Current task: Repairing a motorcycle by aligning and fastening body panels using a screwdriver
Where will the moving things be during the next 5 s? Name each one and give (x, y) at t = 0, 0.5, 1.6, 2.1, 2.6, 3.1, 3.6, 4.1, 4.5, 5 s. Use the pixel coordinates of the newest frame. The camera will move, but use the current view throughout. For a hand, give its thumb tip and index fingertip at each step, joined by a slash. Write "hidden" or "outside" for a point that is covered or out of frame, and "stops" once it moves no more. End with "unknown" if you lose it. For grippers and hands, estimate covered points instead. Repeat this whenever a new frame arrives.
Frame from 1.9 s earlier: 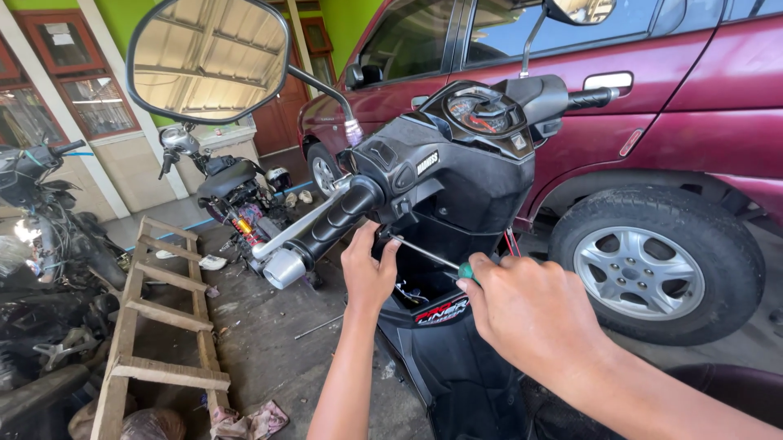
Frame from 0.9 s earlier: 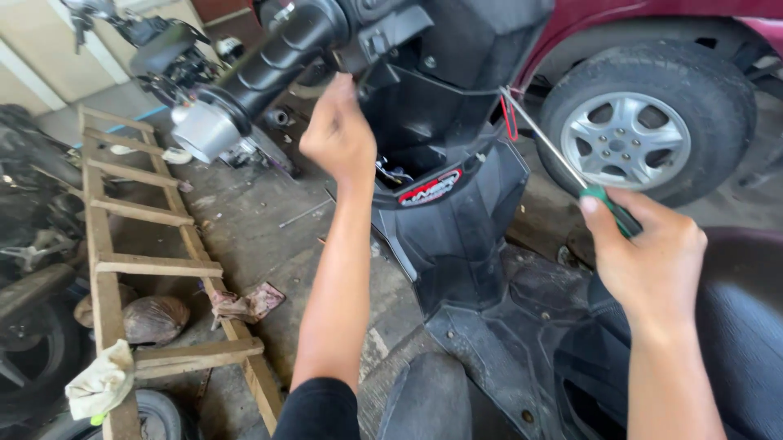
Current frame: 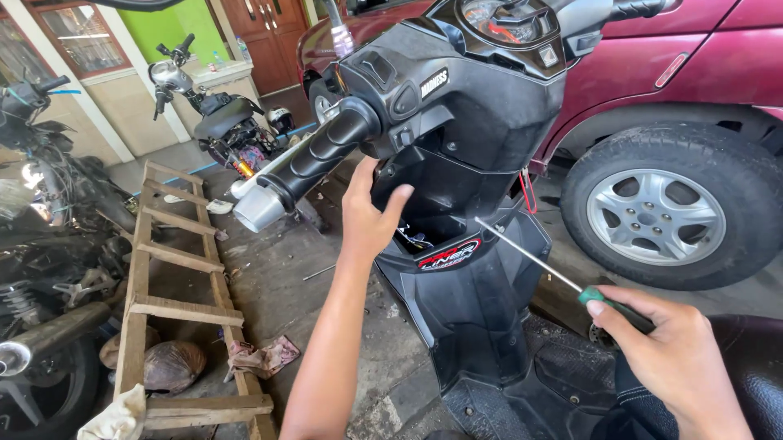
green-handled screwdriver: (573, 286) (497, 247) (459, 239) (461, 227) (473, 230) (506, 363) (524, 400) (564, 417) (528, 426) (528, 425)
left hand: (403, 192)/(381, 155) (403, 200)/(373, 161) (391, 184)/(382, 169) (396, 186)/(382, 170) (406, 185)/(395, 167) (447, 312)/(451, 335) (490, 370)/(496, 368) (513, 374)/(523, 367) (446, 375)/(455, 371) (480, 368)/(475, 363)
right hand: (600, 312)/(604, 293) (524, 273)/(530, 246) (487, 262)/(487, 237) (483, 243)/(491, 225) (486, 253)/(495, 240) (526, 407)/(536, 377) (525, 431)/(541, 413) outside outside outside

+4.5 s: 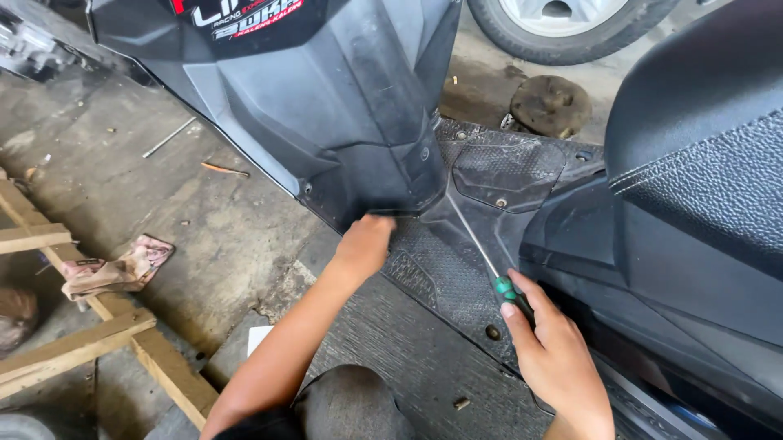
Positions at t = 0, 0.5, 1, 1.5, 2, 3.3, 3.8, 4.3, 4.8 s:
green-handled screwdriver: (493, 269) (493, 267) (496, 270) (494, 290) (503, 307) (493, 301) (490, 300) (481, 287) (466, 286)
small metal screw: hidden (423, 215) (417, 217) (410, 221) (401, 224) (397, 221) (393, 225) (403, 195) (377, 200)
left hand: (379, 239)/(389, 230) (418, 217)/(411, 213) (414, 217)/(407, 214) (405, 221)/(395, 221) (389, 211)/(403, 208) (381, 218)/(398, 214) (383, 223)/(396, 218) (328, 224)/(334, 239) (324, 213)/(286, 180)
right hand: (512, 312)/(516, 280) (510, 310)/(514, 278) (513, 311)/(512, 276) (516, 330)/(511, 297) (530, 345)/(526, 309) (514, 341)/(512, 306) (516, 335)/(513, 301) (509, 323)/(501, 293) (495, 322)/(488, 291)

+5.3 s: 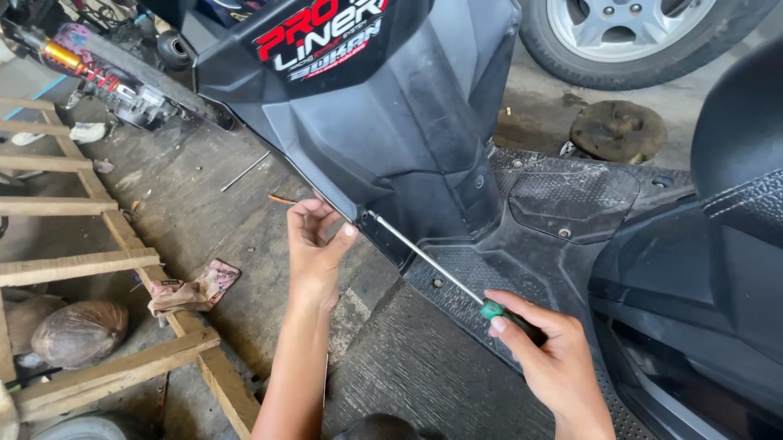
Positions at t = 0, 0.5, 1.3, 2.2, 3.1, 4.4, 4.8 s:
green-handled screwdriver: (467, 291) (464, 290) (473, 266) (454, 276) (442, 278) (445, 275) (444, 281)
small metal screw: (371, 214) (369, 217) (372, 216) (348, 220) (345, 223) (344, 229) hidden
left hand: (355, 231)/(320, 205) (356, 231)/(324, 204) (355, 233)/(324, 207) (432, 262)/(440, 256) (405, 257)/(420, 238) (379, 245)/(404, 240) (325, 227)/(296, 195)
right hand: (496, 327)/(490, 295) (491, 327)/(485, 294) (510, 305)/(492, 261) (501, 353)/(507, 290) (504, 353)/(521, 309) (507, 331)/(533, 319) (486, 329)/(490, 287)

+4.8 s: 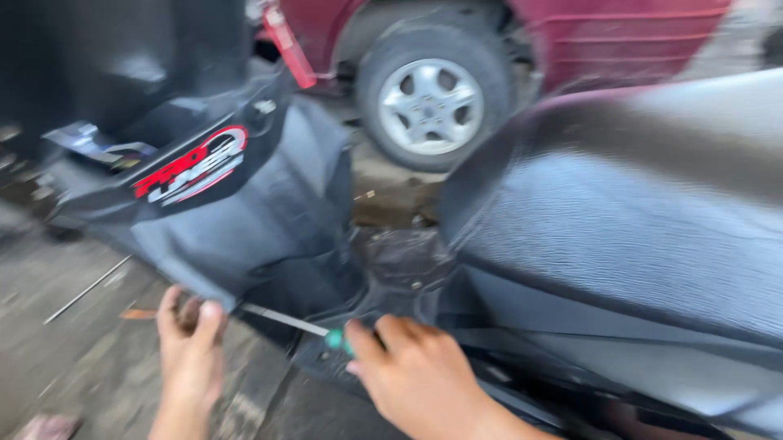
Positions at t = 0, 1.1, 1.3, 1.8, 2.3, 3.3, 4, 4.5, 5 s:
green-handled screwdriver: (321, 331) (347, 322) (346, 323) (360, 328) (354, 337) (355, 334) (345, 325) (429, 316) (512, 279)
left hand: (212, 312)/(178, 287) (234, 307)/(202, 260) (236, 305)/(204, 261) (262, 312)/(218, 274) (266, 327)/(221, 263) (281, 317)/(278, 299) (284, 316)/(284, 297) (293, 322)/(290, 296) (281, 324)/(281, 300)
right hand: (361, 363)/(356, 327) (368, 337)/(386, 341) (367, 341)/(384, 330) (381, 345)/(389, 321) (377, 356)/(384, 326) (379, 351)/(379, 321) (362, 340)/(373, 321) (441, 331)/(441, 325) (526, 297)/(517, 285)

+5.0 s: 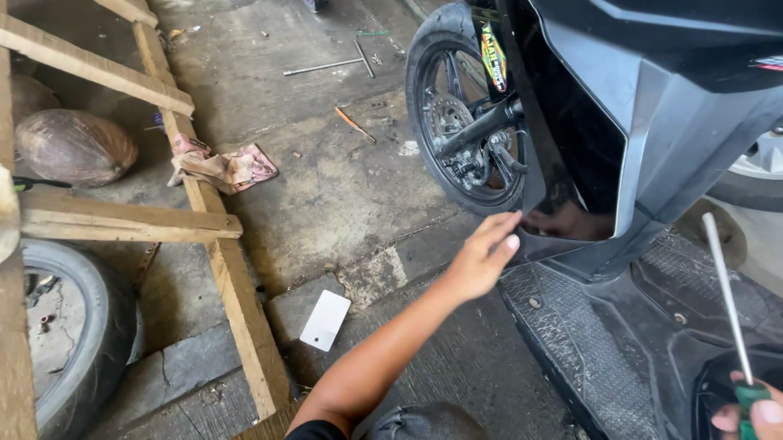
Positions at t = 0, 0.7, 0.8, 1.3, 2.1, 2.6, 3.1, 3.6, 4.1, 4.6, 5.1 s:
green-handled screwdriver: (744, 363) (685, 366) (678, 369) (709, 371) (747, 396) (720, 382) (732, 389) outside outside outside outside
left hand: (515, 240)/(520, 214) (578, 241)/(545, 191) (624, 241)/(568, 174) (698, 306)/(656, 206) (612, 187)/(586, 138) (706, 326)/(649, 240) (686, 270)/(646, 201) (694, 272)/(632, 203) (674, 270)/(624, 204) (692, 293)/(648, 208) (661, 267)/(690, 205)
right hand: (756, 395)/(736, 370) (702, 416)/(671, 382) (699, 421)/(667, 387) (723, 429)/(694, 394) outside/(738, 416) (744, 435)/(715, 402) outside/(754, 406) outside outside outside outside

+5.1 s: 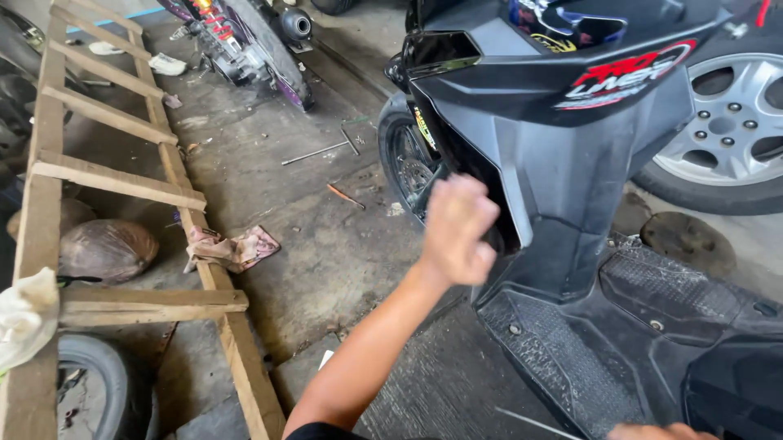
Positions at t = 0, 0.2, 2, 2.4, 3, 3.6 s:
green-handled screwdriver: (575, 436) (564, 433) hidden (335, 203) (328, 145) (406, 132)
left hand: (490, 244)/(490, 197) (496, 229)/(517, 186) (351, 226)/(363, 227) (335, 212)/(339, 214) (336, 138)/(341, 150) (418, 130)/(418, 135)
right hand: (697, 436)/(697, 417) (654, 432)/(660, 429) unknown

